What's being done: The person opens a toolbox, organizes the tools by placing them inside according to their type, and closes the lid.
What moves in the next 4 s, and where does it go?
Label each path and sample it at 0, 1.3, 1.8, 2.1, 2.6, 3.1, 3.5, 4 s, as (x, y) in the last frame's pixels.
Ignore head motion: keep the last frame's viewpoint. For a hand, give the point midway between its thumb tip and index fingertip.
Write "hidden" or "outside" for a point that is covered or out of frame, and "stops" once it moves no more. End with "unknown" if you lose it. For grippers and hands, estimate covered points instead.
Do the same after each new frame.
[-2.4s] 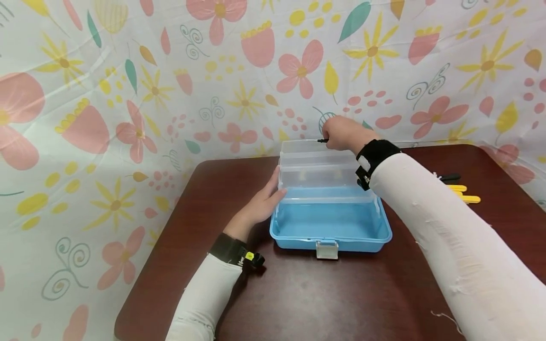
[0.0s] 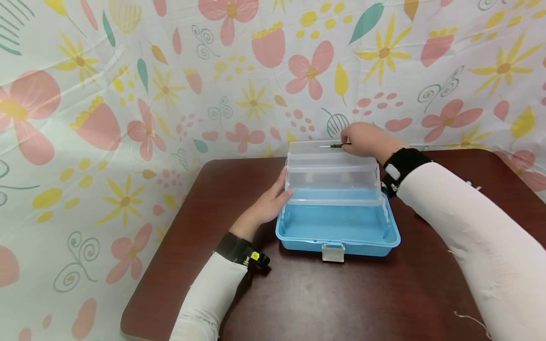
small black screwdriver: (453, 183) (453, 183) (446, 180) (443, 179) (444, 176) (446, 173) (443, 157) (407, 129)

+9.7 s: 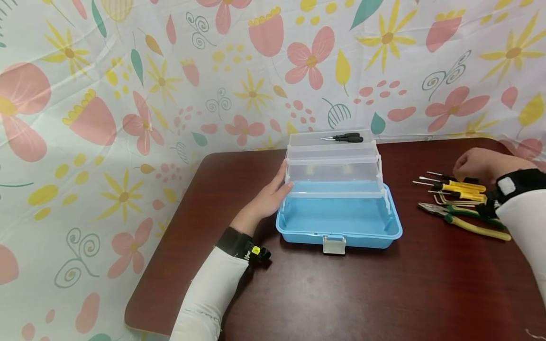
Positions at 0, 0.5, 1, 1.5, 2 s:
small black screwdriver: (446, 177) (449, 176) (431, 157) (412, 137) (369, 127)

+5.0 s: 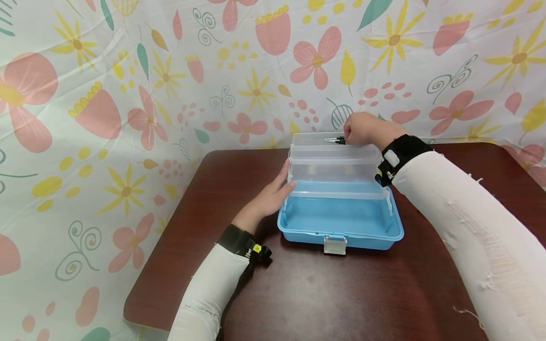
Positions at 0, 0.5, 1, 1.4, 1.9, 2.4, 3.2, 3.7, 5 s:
small black screwdriver: (343, 139) (344, 139) (356, 139) stops
yellow-handled screwdriver: hidden hidden hidden (456, 187) (456, 187) (457, 187) (454, 181) hidden (380, 128)
right hand: (359, 141) (357, 141) (362, 150) (406, 153) (466, 180) (471, 186) (470, 184) unknown

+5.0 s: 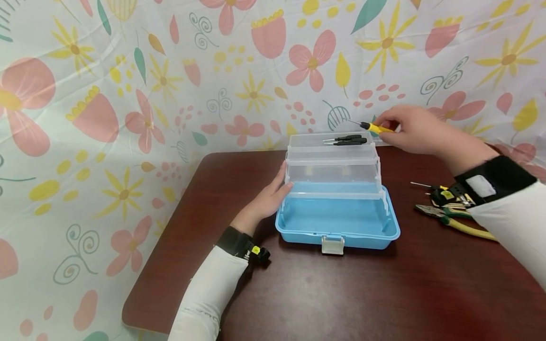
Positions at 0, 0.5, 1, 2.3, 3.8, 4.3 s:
yellow-handled screwdriver: (375, 129) (343, 142) (340, 147) stops
right hand: (386, 132) (354, 144) (352, 150) (357, 151) (453, 179) (455, 188)

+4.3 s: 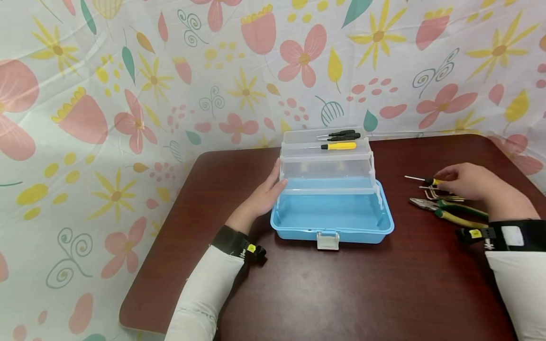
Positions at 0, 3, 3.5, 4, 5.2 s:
yellow-handled screwdriver: (438, 182) (442, 180) (438, 167) (431, 158) (356, 139)
right hand: (448, 181) (457, 182) (450, 171) (440, 160) (368, 142)

